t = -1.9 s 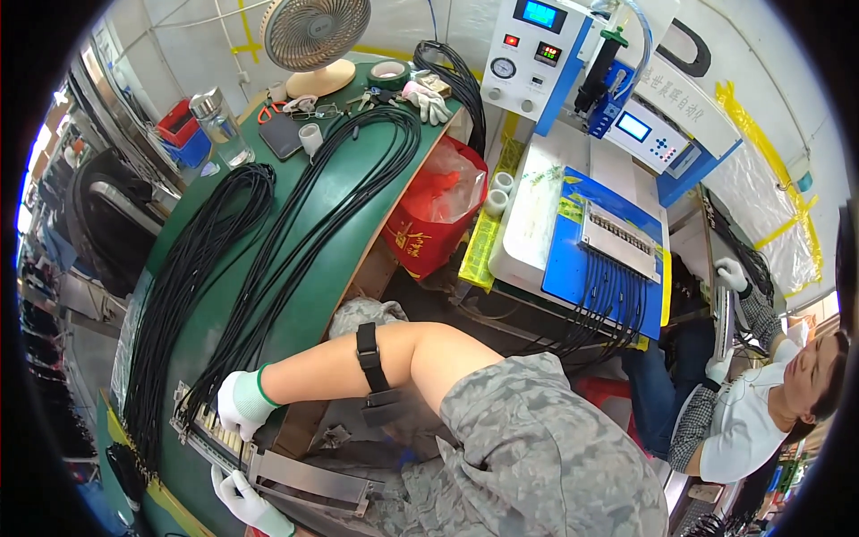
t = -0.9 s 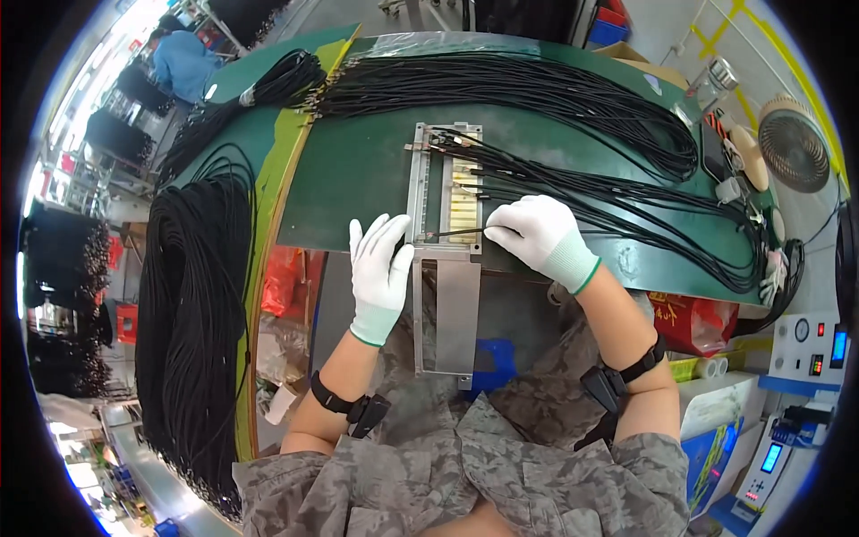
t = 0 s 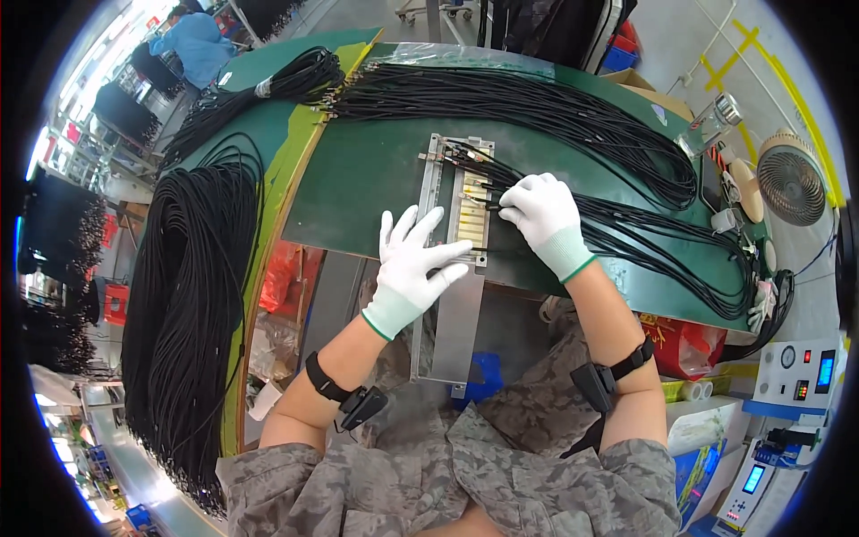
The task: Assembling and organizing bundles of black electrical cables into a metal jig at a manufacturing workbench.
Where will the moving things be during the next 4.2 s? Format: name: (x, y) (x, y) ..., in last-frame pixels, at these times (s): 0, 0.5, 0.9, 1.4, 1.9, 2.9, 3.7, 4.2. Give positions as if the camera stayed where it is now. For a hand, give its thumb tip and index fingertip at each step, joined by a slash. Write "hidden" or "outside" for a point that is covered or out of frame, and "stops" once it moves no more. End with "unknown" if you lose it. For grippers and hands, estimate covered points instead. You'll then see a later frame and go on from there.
black cable: (494, 205) (481, 232) (488, 229) (490, 231) (479, 241) stops
black cable: hidden hidden hidden hidden (497, 207) (485, 222) (480, 231) (480, 231)
black cable: hidden hidden hidden hidden hidden hidden (507, 185) (500, 203)
left hand: (462, 268)/(460, 242) (431, 237)/(422, 240) (419, 228)/(416, 224) (410, 228)/(416, 221) (464, 262)/(463, 234) (420, 217)/(425, 207) (466, 243)/(467, 225) (461, 223)/(451, 219)
right hand: (502, 217)/(507, 206) (488, 245)/(491, 238) (500, 233)/(504, 231) (503, 231)/(508, 231) (503, 220)/(512, 216) (501, 221)/(504, 219) (509, 193)/(516, 189) (511, 212)/(514, 205)

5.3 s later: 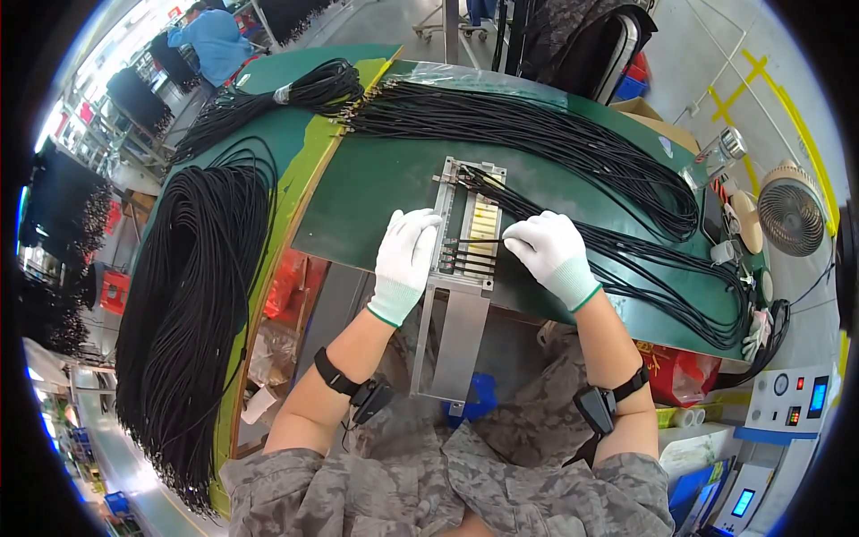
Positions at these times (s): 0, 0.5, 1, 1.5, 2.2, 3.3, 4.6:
black cable: hidden (495, 201) (512, 209) (482, 236) (500, 231) (488, 240) (488, 240)
black cable: hidden hidden hidden hidden hidden (522, 199) (491, 228)
left hand: (428, 232)/(435, 222) (470, 260)/(473, 238) (479, 258)/(482, 244) (467, 240)/(461, 233) (426, 218)/(432, 213) (471, 251)/(474, 230) (443, 221)/(440, 216)
right hand: (510, 243)/(512, 242) (509, 225)/(513, 217) (517, 219)/(521, 211) (494, 238)/(498, 232) (512, 234)/(515, 234) (526, 196)/(533, 191) (497, 232)/(499, 219)

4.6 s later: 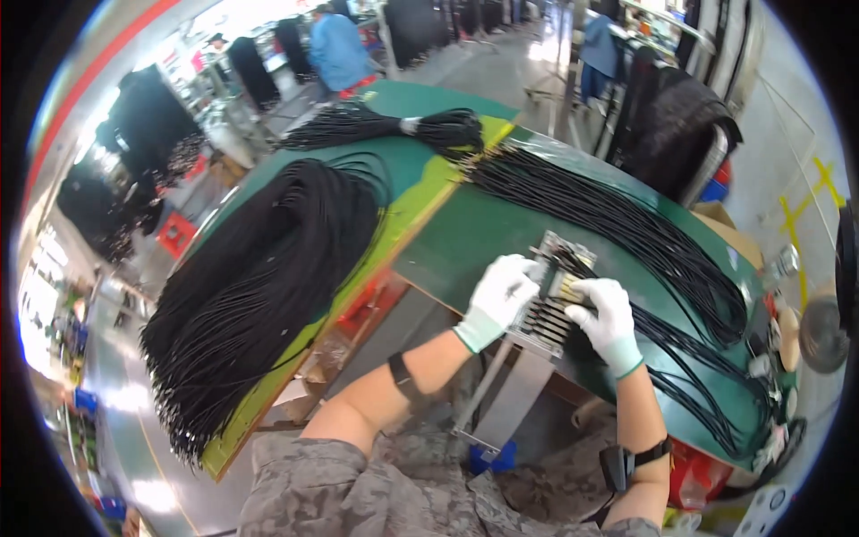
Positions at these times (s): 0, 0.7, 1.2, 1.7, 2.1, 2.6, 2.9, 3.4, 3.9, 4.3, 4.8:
black cable: hidden hidden hidden hidden (602, 278) (602, 290) (570, 299) (572, 293) (574, 300) (570, 300) hidden
left hand: (528, 285)/(527, 280) (515, 272)/(516, 269) (518, 277)/(525, 271) (551, 315)/(556, 302) (547, 314)/(553, 300) (543, 301)/(548, 288) (533, 290)/(534, 285) (524, 277)/(524, 269) (519, 277)/(525, 271) (546, 299)/(549, 282) (538, 292)/(537, 268)
right hand: (573, 307)/(577, 296) (577, 299)/(580, 301) (573, 306)/(577, 309) (613, 286)/(613, 283) (600, 289)/(606, 283) (608, 297)/(609, 294) (580, 302)/(581, 295) (580, 303)/(582, 299) (585, 306)/(588, 304) (579, 306)/(583, 304) (590, 283)/(595, 282)

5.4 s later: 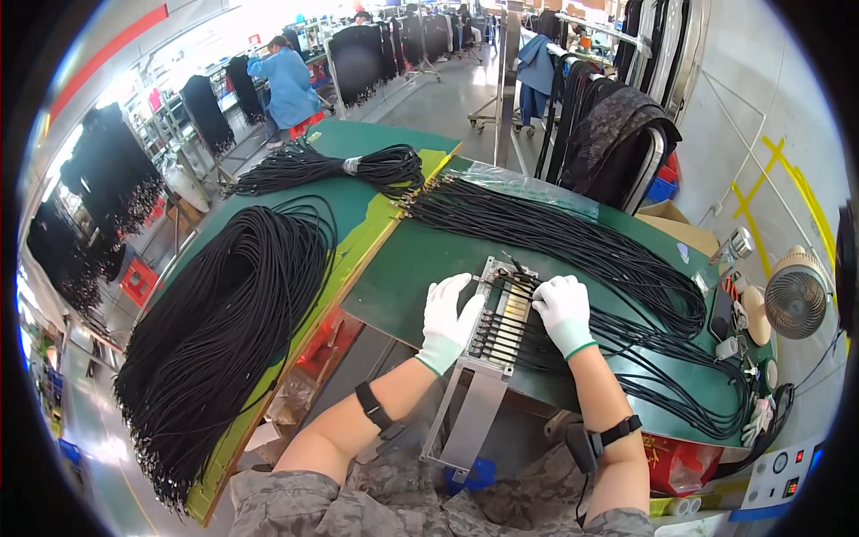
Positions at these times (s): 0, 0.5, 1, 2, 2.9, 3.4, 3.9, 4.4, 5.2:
metal cable jig with hinged lid: (498, 333) (498, 333) (498, 333) (498, 333) (498, 333) (502, 338) (494, 359) (487, 365) (504, 348)
black cable: (532, 297) (499, 312) (525, 303) hidden hidden hidden hidden hidden (527, 336)
black cable: hidden hidden hidden (560, 293) (569, 309) (569, 300) (529, 320) (551, 315) (537, 322)
left hand: (477, 299)/(465, 276) (485, 308)/(485, 305) (470, 294)/(473, 286) (507, 328)/(510, 312) (508, 328)/(513, 313) (508, 325)/(514, 310) (517, 325)/(511, 319) (506, 317)/(497, 315) (480, 301)/(483, 296)
right hand: (536, 305)/(540, 301) (509, 321)/(512, 311) (536, 309)/(536, 303) (557, 299)/(561, 289) (573, 318)/(576, 310) (574, 307)/(576, 304) (534, 321)/(534, 314) (557, 324)/(560, 320) (551, 326)/(547, 322)

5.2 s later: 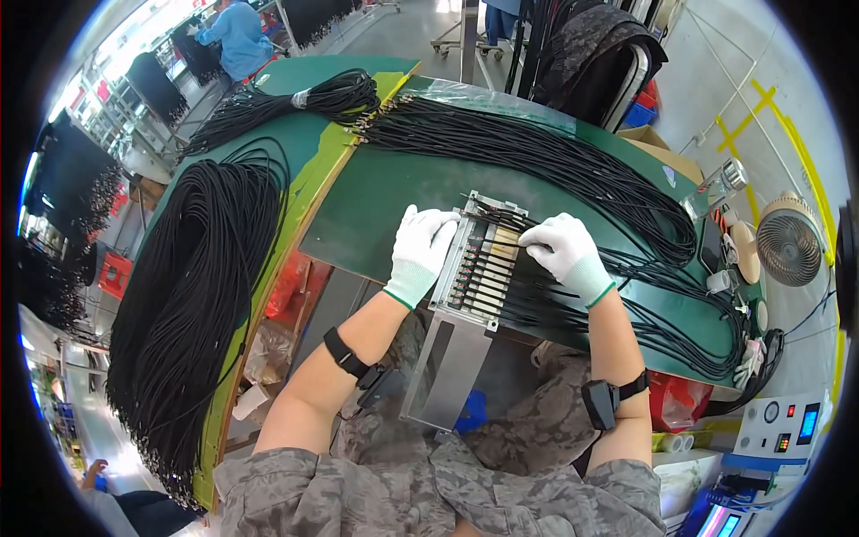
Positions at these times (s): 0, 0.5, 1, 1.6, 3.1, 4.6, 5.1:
metal cable jig with hinged lid: (478, 275) (480, 272) (496, 279) (476, 268) (477, 274) (481, 273) (478, 280)
black cable: hidden hidden (537, 228) (528, 226) (518, 237) hidden hidden
black cable: hidden hidden hidden hidden hidden (529, 232) (482, 237)
left hand: (450, 223)/(454, 217) (466, 237)/(470, 224) (498, 264)/(502, 246) (452, 220)/(446, 212) (453, 223)/(455, 215) (461, 220)/(454, 217) (472, 232)/(469, 231)
right hand: (531, 248)/(527, 243) (528, 253)/(523, 247) (543, 231)/(548, 221) (543, 232)/(545, 225) (530, 239)/(532, 236) (536, 238)/(540, 233) (490, 246)/(494, 234)

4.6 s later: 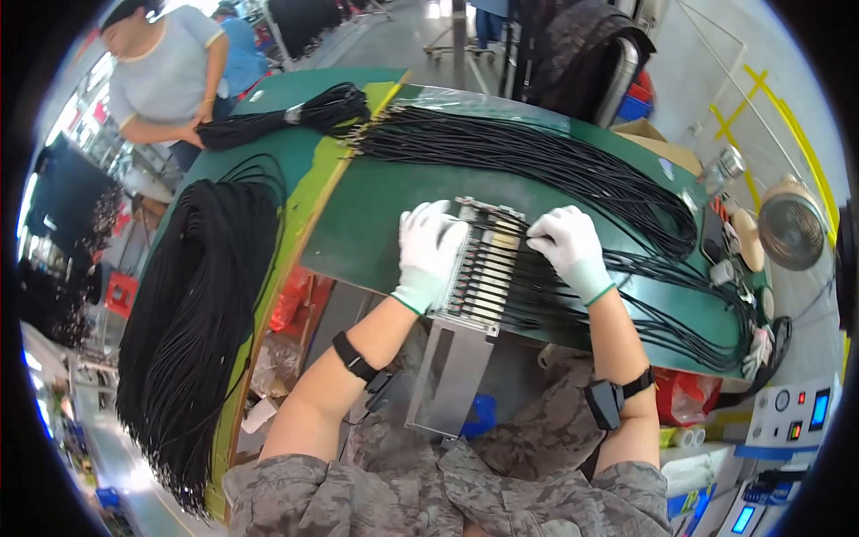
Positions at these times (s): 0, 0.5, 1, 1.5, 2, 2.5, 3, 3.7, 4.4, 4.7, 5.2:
black cable: (525, 235) (478, 244) (513, 238) (520, 240) (508, 242) hidden hidden hidden (505, 242) hidden hidden
black cable: hidden hidden hidden hidden (512, 224) (513, 233) (485, 235) (513, 229) (514, 229) (512, 229) (501, 229)
left hand: (456, 227)/(450, 224) (467, 239)/(464, 238) (450, 225)/(449, 222) (454, 229)/(454, 219) (495, 262)/(494, 233) (471, 232)/(462, 222) (476, 240)/(471, 237) (452, 223)/(452, 213) (453, 223)/(454, 214) (453, 223)/(455, 215) (489, 246)/(488, 223)
right hand: (533, 241)/(537, 235) (487, 252)/(490, 240) (524, 242)/(525, 241) (531, 242)/(533, 244) (517, 231)/(521, 225) (520, 236)/(526, 233) (486, 245)/(490, 237) (522, 229)/(525, 227) (524, 228)/(521, 227) (522, 226)/(518, 226) (513, 227)/(516, 221)

